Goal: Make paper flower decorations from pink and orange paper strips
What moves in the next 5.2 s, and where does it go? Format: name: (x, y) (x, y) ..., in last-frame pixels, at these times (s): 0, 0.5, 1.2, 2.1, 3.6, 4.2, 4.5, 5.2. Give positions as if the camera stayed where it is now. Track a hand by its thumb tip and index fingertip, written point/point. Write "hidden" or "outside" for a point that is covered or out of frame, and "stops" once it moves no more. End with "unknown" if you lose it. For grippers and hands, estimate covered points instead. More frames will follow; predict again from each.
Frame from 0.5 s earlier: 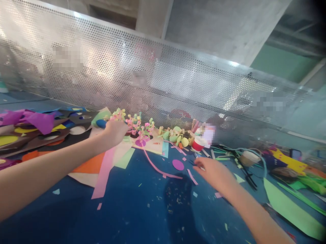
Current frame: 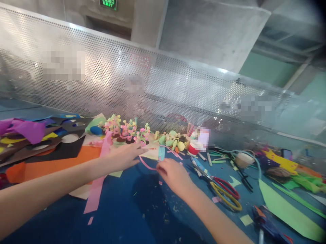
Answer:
narrow pink paper strip: (152, 168) (175, 188) (183, 198) (167, 191) (143, 188) (140, 190) (148, 195) (136, 189)
left hand: (141, 157)/(148, 150) (156, 169)/(156, 173) (148, 173)/(149, 178) (156, 158)/(157, 156) (161, 158)/(161, 153) (159, 162)/(159, 157) (162, 165)/(162, 159) (161, 161)/(162, 162)
right hand: (161, 168)/(157, 171) (165, 168)/(165, 162) (168, 171)/(165, 176) (159, 161)/(158, 167) (165, 160)/(164, 159) (162, 161)/(163, 159) stops

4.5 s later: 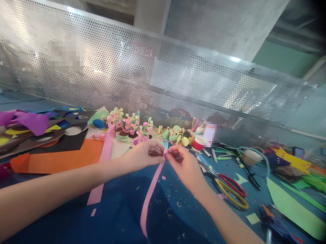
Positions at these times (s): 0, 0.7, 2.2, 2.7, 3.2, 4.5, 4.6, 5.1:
narrow pink paper strip: (150, 191) (138, 184) (133, 179) (133, 175) (134, 173) (133, 176) (133, 175) (139, 175)
left hand: (165, 160)/(165, 155) (164, 157)/(165, 157) (164, 160)/(163, 163) (163, 159)/(162, 163) (164, 157)/(166, 160) (166, 158)/(164, 160) stops
right hand: (167, 155)/(167, 154) (165, 157)/(166, 155) (168, 157)/(166, 161) (167, 157)/(165, 162) (168, 154)/(167, 159) (168, 156)/(170, 153) (167, 156)/(170, 153) (166, 157)/(167, 154)

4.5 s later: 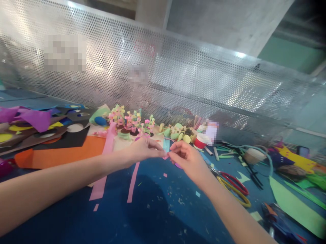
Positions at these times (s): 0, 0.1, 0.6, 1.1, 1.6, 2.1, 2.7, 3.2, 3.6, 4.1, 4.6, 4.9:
left hand: (168, 155)/(166, 158) (169, 156)/(166, 158) (168, 156)/(165, 158) (166, 156)/(166, 157) (166, 156)/(166, 158) (166, 154)/(165, 158) (167, 157)/(164, 160) (167, 158)/(167, 161) (166, 158)/(165, 160) (164, 155)/(161, 161) (165, 159)/(164, 162) (163, 159)/(162, 164)
right hand: (169, 154)/(172, 151) (169, 153)/(172, 151) (168, 155)/(169, 151) (167, 154)/(167, 153) (168, 154)/(169, 156) (167, 155)/(169, 157) (167, 154)/(167, 158) stops

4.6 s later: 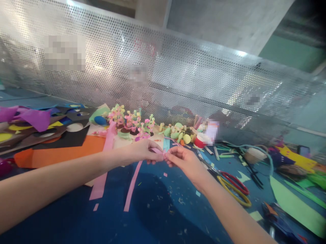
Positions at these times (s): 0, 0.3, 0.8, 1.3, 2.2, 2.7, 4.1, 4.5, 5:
narrow pink paper strip: (135, 176) (135, 175) (140, 172) (137, 170) (133, 166) (136, 166) (133, 172) (131, 175) (136, 179)
left hand: (166, 158)/(165, 162) (164, 158)/(163, 163) (164, 156)/(161, 160) (165, 158)/(162, 160) (163, 150)/(162, 153) (164, 152)/(164, 154) (164, 149)/(166, 154) (165, 153)/(165, 155) (164, 149)/(164, 150)

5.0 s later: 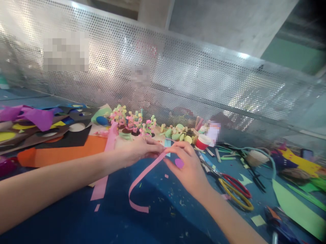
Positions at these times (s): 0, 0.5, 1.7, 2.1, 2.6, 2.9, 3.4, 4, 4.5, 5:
narrow pink paper strip: (138, 180) (169, 175) (177, 163) (178, 163) (178, 168) (182, 170) (182, 170) (182, 171) (177, 167) (173, 166)
left hand: (166, 150)/(166, 151) (168, 150)/(170, 150) (167, 156)/(169, 157) (165, 157)/(167, 158) (164, 161)/(164, 161) (164, 163)/(164, 165) (165, 164)/(164, 165) (165, 165)/(164, 166) (163, 161)/(161, 160) (163, 164)/(163, 163)
right hand: (169, 157)/(165, 152) (171, 152)/(172, 150) (169, 153)/(168, 153) (169, 154)/(169, 153) (165, 159)/(165, 162) (164, 162)/(164, 164) (165, 160)/(165, 165) (165, 160)/(166, 164) (167, 159)/(164, 162) (164, 163)/(163, 161)

